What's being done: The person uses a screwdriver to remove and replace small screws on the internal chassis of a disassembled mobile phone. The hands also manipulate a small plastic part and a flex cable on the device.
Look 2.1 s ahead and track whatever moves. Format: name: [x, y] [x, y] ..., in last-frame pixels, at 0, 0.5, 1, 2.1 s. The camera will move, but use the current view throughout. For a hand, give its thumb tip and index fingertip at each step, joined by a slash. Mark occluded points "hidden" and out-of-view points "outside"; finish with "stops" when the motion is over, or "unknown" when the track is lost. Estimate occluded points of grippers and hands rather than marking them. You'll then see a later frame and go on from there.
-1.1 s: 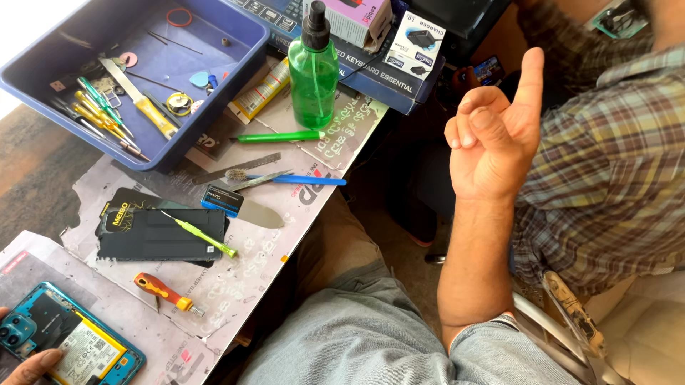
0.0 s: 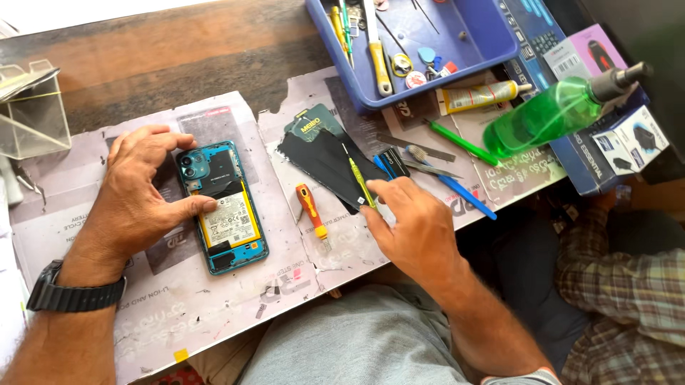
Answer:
thin yellow-green precision screwdriver: [361, 181] [374, 184] [343, 183] [343, 183]
red and yellow screwdriver: [311, 212] [311, 212] [306, 208] [313, 187]
right hand: [367, 210]/[372, 187] [383, 201]/[381, 178] [301, 220]/[299, 183] [299, 227]/[301, 223]

